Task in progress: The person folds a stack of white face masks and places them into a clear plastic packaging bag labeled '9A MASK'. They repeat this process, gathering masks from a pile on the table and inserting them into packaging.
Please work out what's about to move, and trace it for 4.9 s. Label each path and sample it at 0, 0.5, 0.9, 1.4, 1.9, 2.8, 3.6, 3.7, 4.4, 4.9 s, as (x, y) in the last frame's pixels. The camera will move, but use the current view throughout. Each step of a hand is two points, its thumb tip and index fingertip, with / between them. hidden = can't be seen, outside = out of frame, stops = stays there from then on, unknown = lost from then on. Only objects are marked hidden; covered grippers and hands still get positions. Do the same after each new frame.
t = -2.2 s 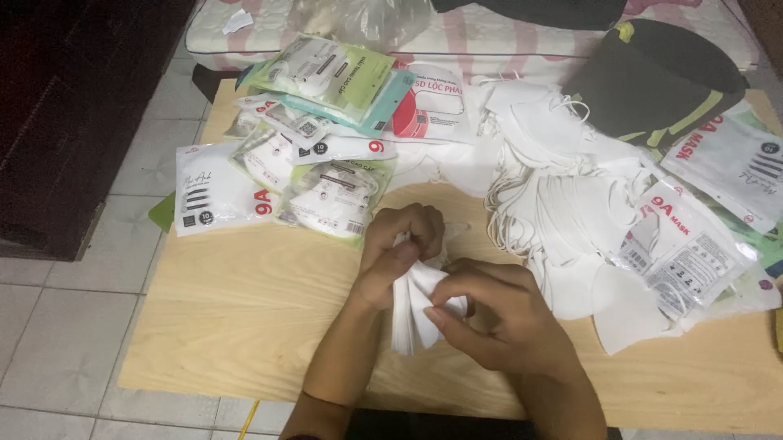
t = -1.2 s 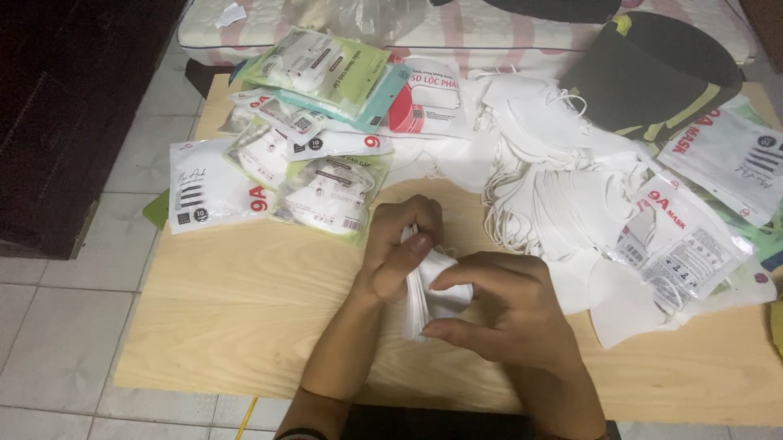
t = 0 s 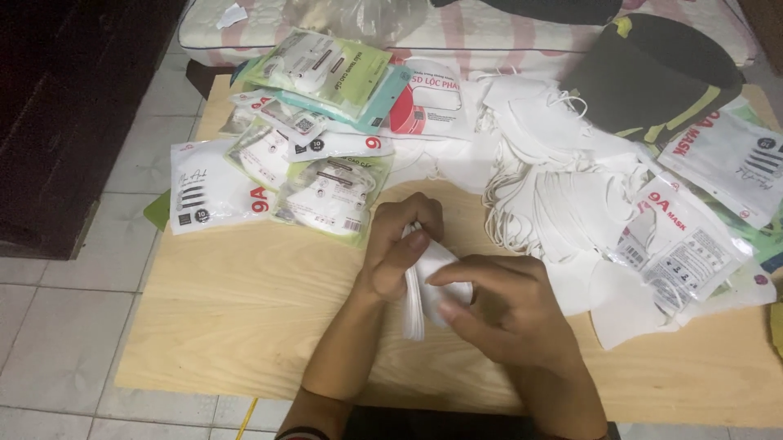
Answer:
left hand: (422, 246)/(433, 243) (420, 244)/(435, 244) (421, 238)/(435, 240) (418, 231)/(431, 235) (412, 230)/(435, 236) (410, 229)/(438, 241) (414, 238)/(437, 241) stops
right hand: (446, 311)/(434, 280) (426, 321)/(439, 290) (439, 309)/(443, 282) (456, 298)/(430, 276) (427, 316)/(427, 277) (461, 306)/(435, 286) (443, 306)/(456, 295) (445, 298)/(465, 299) (429, 320)/(437, 293) (441, 307)/(450, 293)

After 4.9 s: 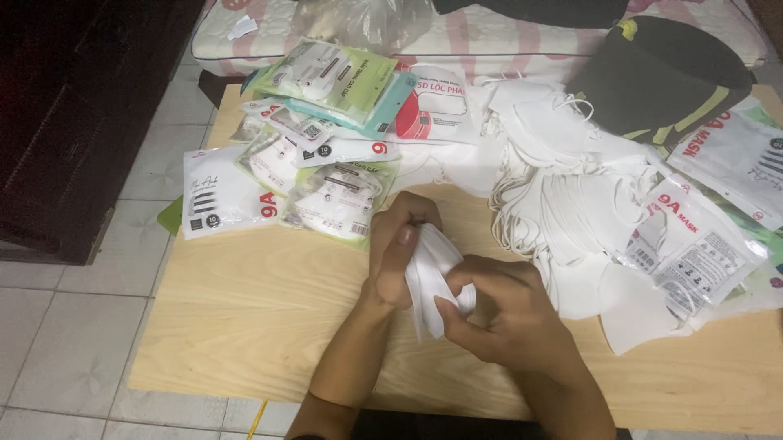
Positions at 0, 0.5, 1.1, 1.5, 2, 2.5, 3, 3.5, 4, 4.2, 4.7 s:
stack of white face masks: (433, 279) (433, 275) (437, 267) (480, 276) (472, 276) (462, 310) (466, 327) (457, 256) (422, 258) (418, 265) (422, 269)
left hand: (413, 239)/(438, 229) (402, 230)/(430, 222) (451, 222)/(441, 201) (467, 251)/(463, 206) (464, 274)/(468, 231) (462, 307)/(475, 289) (452, 327)/(454, 305) (383, 199)/(422, 207) (428, 201)/(420, 214) (436, 206)/(428, 222) (436, 226)/(437, 228)
right hand: (442, 307)/(450, 293) (452, 295)/(444, 277) (438, 295)/(441, 274) (519, 255)/(544, 195) (488, 289)/(501, 261) (464, 316)/(472, 281) (476, 341)/(485, 311) (452, 262)/(468, 235) (425, 300)/(443, 270) (433, 297)/(430, 254) (461, 276)/(459, 255)

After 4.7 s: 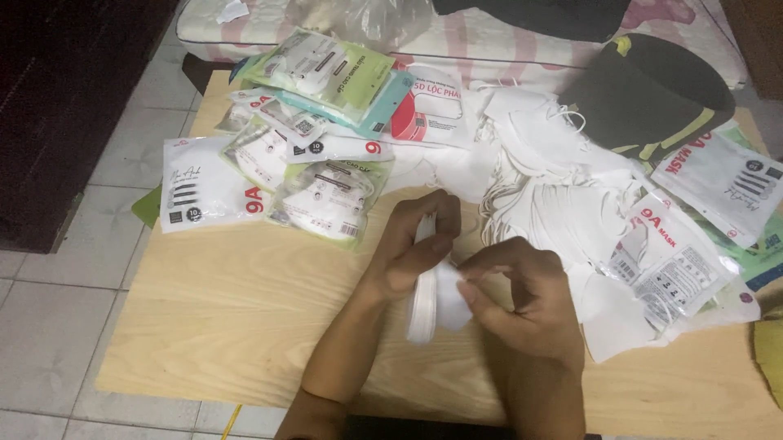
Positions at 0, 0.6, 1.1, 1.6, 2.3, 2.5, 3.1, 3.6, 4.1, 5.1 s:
stack of white face masks: (428, 284) (437, 290) (435, 294) (432, 293) (437, 290) (437, 293) (438, 293) (438, 293) (438, 292) (443, 290)
left hand: (447, 242)/(445, 244) (453, 268)/(451, 255) (453, 265)/(447, 252) (444, 263)/(441, 253) stops
right hand: (465, 291)/(465, 271) (451, 332)/(452, 292) (435, 323)/(446, 292) (459, 294)/(464, 278) (439, 330)/(449, 292) (440, 329)/(449, 298) (458, 304)/(473, 292) (474, 311)/(449, 297) (442, 322)/(445, 302) (429, 349)/(443, 300)

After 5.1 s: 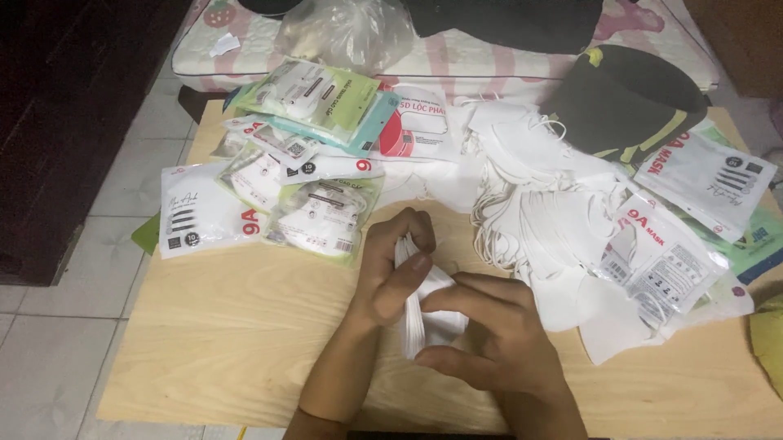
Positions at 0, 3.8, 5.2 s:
stack of white face masks: (423, 301) (405, 281) (407, 278)
left hand: (426, 270)/(425, 259) (418, 267)/(402, 250) (409, 253)/(412, 239)
right hand: (413, 359)/(424, 310) (406, 346)/(443, 290) (405, 316)/(408, 289)

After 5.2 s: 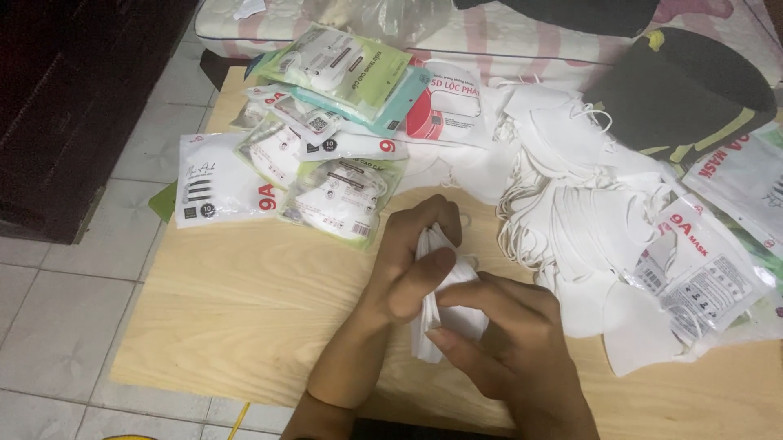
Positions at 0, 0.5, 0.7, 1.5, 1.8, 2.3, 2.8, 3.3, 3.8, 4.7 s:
stack of white face masks: (440, 296) (438, 297) (439, 296) (444, 295) (444, 296) (438, 296) (440, 292) (442, 289) (443, 288) (488, 291)
left hand: (446, 270)/(450, 252) (444, 268)/(448, 252) (439, 264)/(448, 250) (439, 258)/(449, 252) (432, 256)/(451, 251) (432, 252)/(448, 251) (424, 244)/(449, 250) (421, 242)/(450, 244) (424, 245)/(450, 246) (460, 299)/(463, 232)
right hand: (434, 336)/(440, 307) (448, 321)/(463, 300) (452, 313)/(466, 283) (422, 338)/(441, 303) (430, 336)/(440, 302) (452, 311)/(466, 299) (422, 343)/(440, 297) (444, 316)/(459, 295) (458, 319)/(441, 301) (523, 282)/(555, 250)

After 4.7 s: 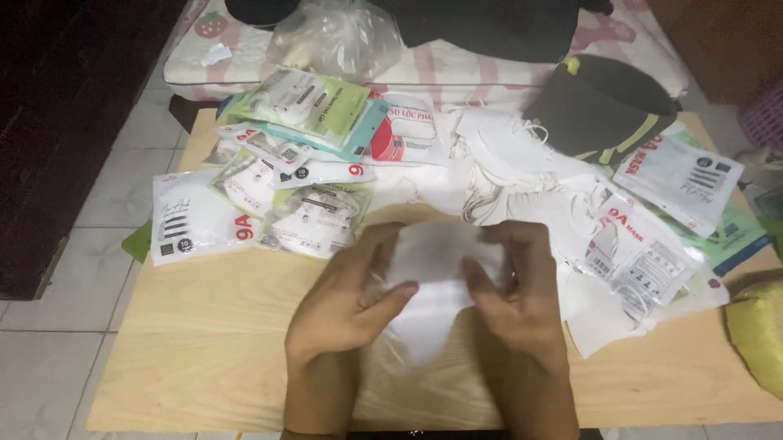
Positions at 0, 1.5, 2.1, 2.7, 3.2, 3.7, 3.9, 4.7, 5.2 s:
stack of white face masks: (436, 281) (436, 399) (399, 341) (395, 357) (407, 353) (499, 381) (483, 387) (454, 364) (419, 356)
clear plastic 9A MASK bag: (639, 257) (639, 257) (629, 243) (615, 256) (699, 223) (518, 285) (506, 312) (478, 304) (447, 297)
left hand: (412, 290)/(409, 233) (410, 395)/(421, 370) (381, 354)/(380, 336) (375, 362)/(374, 354) (384, 362)/(385, 344) (459, 363)/(468, 334) (446, 369)/(454, 346) (418, 358)/(426, 337) (387, 358)/(391, 334)
right hand: (465, 271)/(485, 241) (471, 409)/(469, 387) (643, 250)/(645, 240) (633, 242)/(646, 231) (745, 235)/(751, 227) (586, 315)/(573, 289) (560, 347)/(532, 298) (534, 355)/(518, 320) (569, 319)/(532, 295)

